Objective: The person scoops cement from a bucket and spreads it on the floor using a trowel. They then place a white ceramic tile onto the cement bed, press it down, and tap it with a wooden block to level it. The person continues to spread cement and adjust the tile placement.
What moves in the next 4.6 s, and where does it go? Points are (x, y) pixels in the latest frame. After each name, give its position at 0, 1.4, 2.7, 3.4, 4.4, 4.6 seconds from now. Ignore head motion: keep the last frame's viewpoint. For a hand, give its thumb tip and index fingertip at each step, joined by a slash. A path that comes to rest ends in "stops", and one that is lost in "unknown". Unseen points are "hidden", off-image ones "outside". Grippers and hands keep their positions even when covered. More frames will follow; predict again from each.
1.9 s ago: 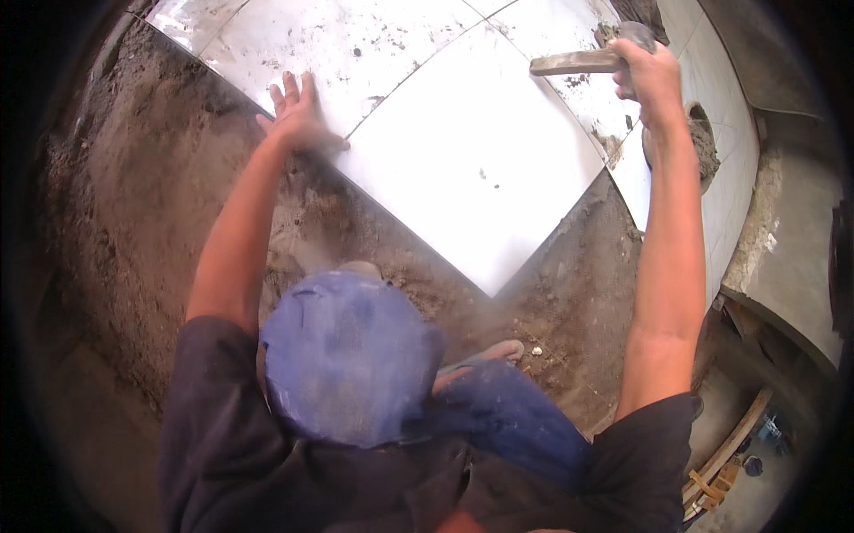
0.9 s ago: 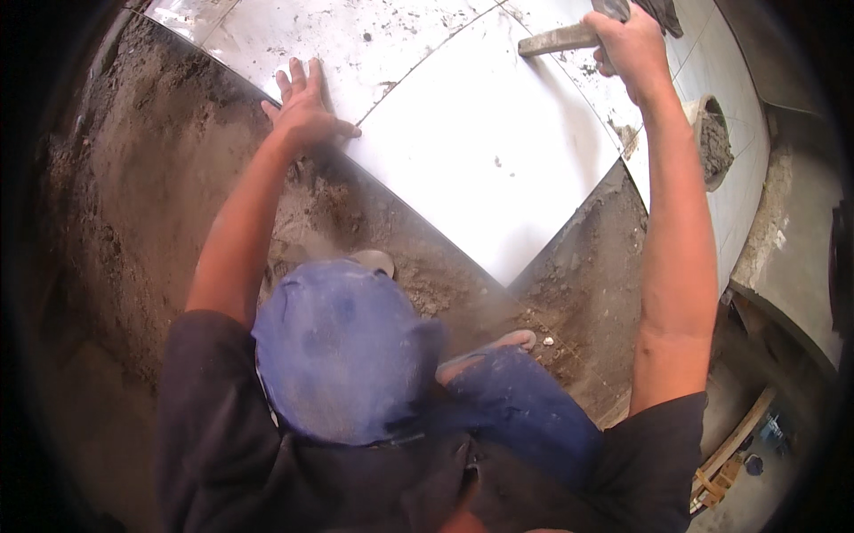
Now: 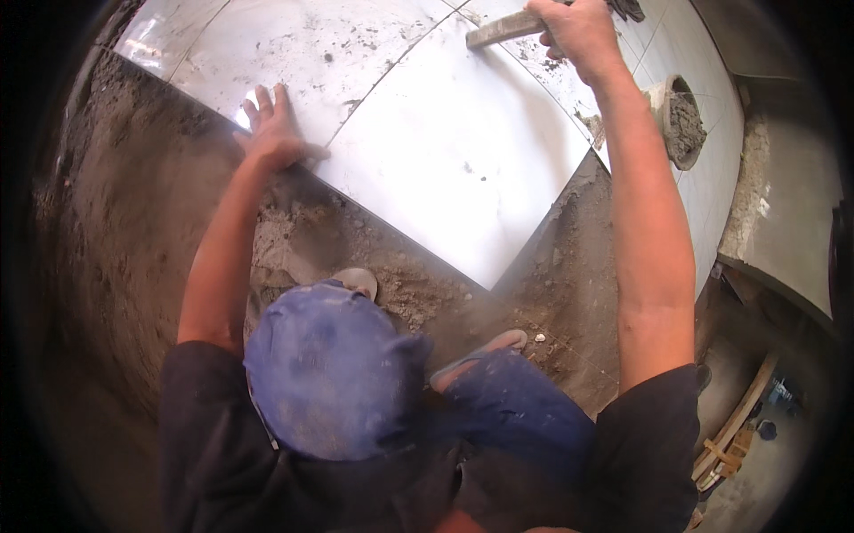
hammer with wooden handle: (520, 23) (643, 148) (595, 143) (432, 152) (551, 25) (549, 15)
left hand: (324, 158)/(280, 87) (300, 141)/(267, 81) (320, 147)/(277, 81) (314, 166)/(276, 90) (455, 116)/(440, 71) (455, 116)/(439, 72)
right hand: (549, 18)/(553, 20) (664, 145)/(666, 144) (618, 129)/(616, 119) (439, 150)/(443, 121) (561, 5)/(571, 10) outside/(562, 1)

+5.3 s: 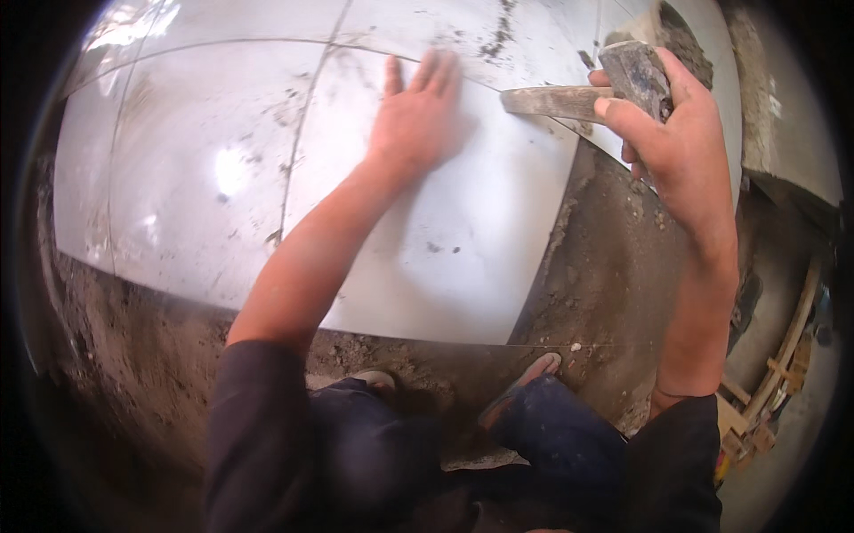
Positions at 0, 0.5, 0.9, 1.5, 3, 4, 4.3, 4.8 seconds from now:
hammer with wooden handle: (596, 101) (647, 169) (626, 254) (580, 362) (571, 343) (567, 328) (569, 333) (563, 389)
left hand: (469, 115)/(453, 64) (457, 120)/(441, 56) (448, 245)/(444, 167) (412, 272)/(375, 215) (334, 317)/(334, 307) (320, 351)/(319, 344) (317, 317)/(275, 293) (361, 259)/(300, 225)
right hand: (614, 97)/(616, 75) (673, 165)/(672, 149) unknown

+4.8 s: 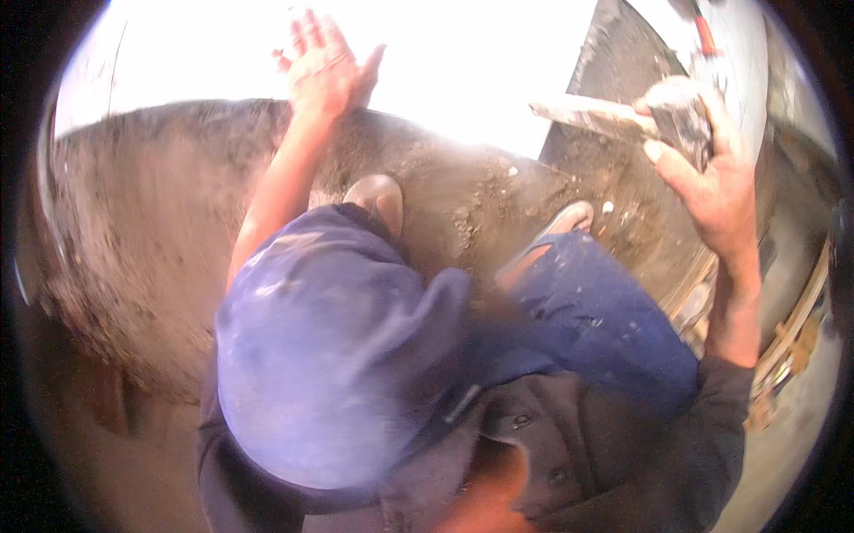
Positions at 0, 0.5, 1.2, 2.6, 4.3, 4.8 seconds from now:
hammer with wooden handle: (627, 123) (643, 114) outside hidden hidden outside
left hand: (378, 45)/(319, 9) (296, 6)/outside outside/(244, 1) unknown

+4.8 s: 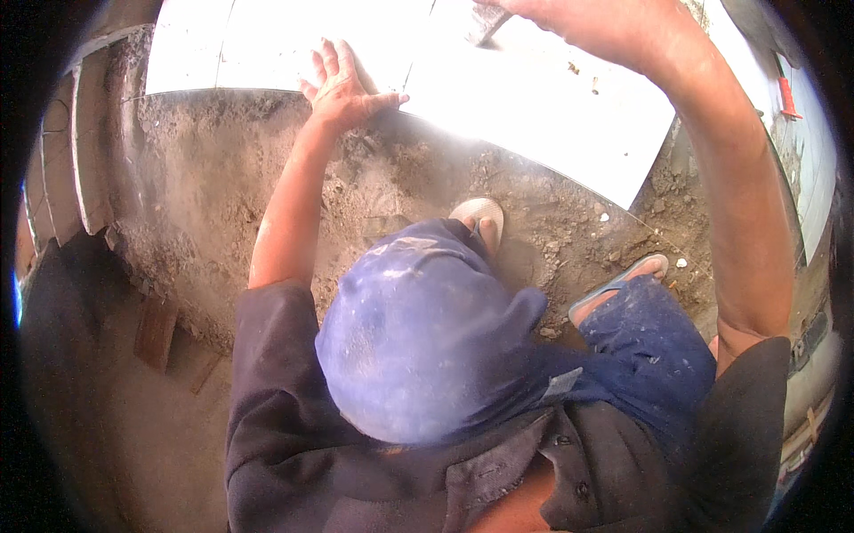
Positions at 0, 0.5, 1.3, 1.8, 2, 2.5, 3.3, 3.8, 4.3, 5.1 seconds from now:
hammer with wooden handle: (490, 20) (516, 38) (736, 23) (691, 9) (652, 7) (470, 40) outside (735, 102) (733, 104) (744, 112)
left hand: (404, 104)/(334, 44) (395, 107)/(336, 39) (391, 106)/(340, 40) (395, 105)/(327, 39) (404, 104)/(341, 36) (401, 100)/(334, 37) (414, 85)/(356, 39) (504, 38)/outside outside (422, 90)/(360, 73)
right hand: outside (509, 52)/(517, 41) unknown

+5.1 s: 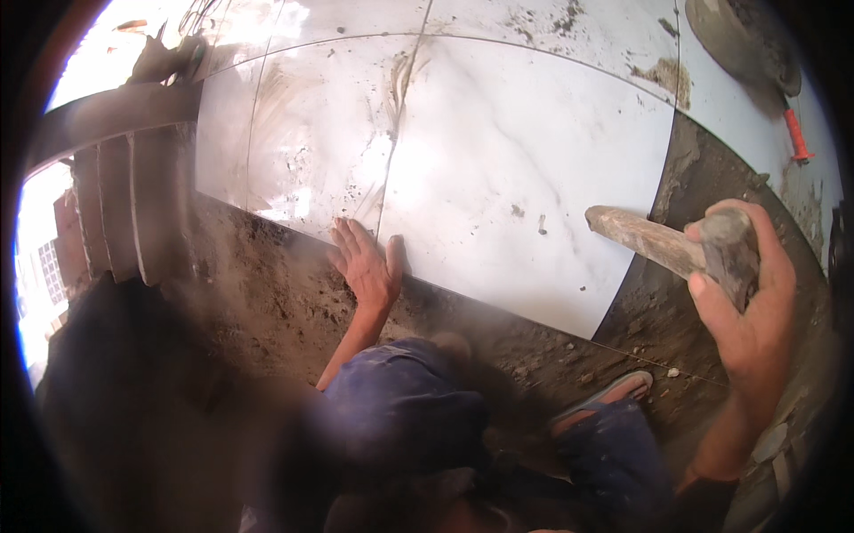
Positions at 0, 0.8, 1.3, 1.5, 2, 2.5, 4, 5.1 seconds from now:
hammer with wooden handle: (681, 251) (335, 38) (319, 257) (317, 286) (393, 374) (632, 405) (668, 472) (377, 375)
left hand: (399, 237)/(351, 221) (396, 247)/(345, 238) (396, 246)/(334, 245) unknown
right hand: (706, 281)/(718, 211) outside (321, 265)/(309, 230) (326, 301)/(306, 262) (411, 384)/(389, 356) (628, 442)/(643, 400) (661, 510)/(689, 483) (379, 424)/(369, 413)

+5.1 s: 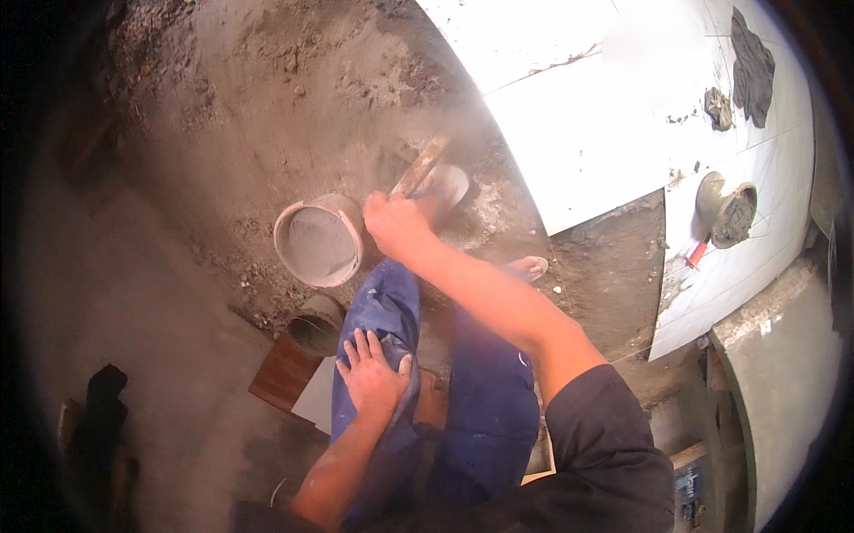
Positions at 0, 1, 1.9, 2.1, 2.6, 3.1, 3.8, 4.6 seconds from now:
hammer with wooden handle: (414, 177) (449, 151) (468, 283) (542, 355) (568, 415) (711, 398) (695, 352) (695, 40)
right hand: (386, 222)/(381, 209) (402, 195)/(403, 172) (450, 314)/(473, 280) (520, 376)/(550, 354) (558, 420)/(576, 411) (707, 447)/(721, 421) (708, 347)/(702, 335) (702, 40)/(708, 31)

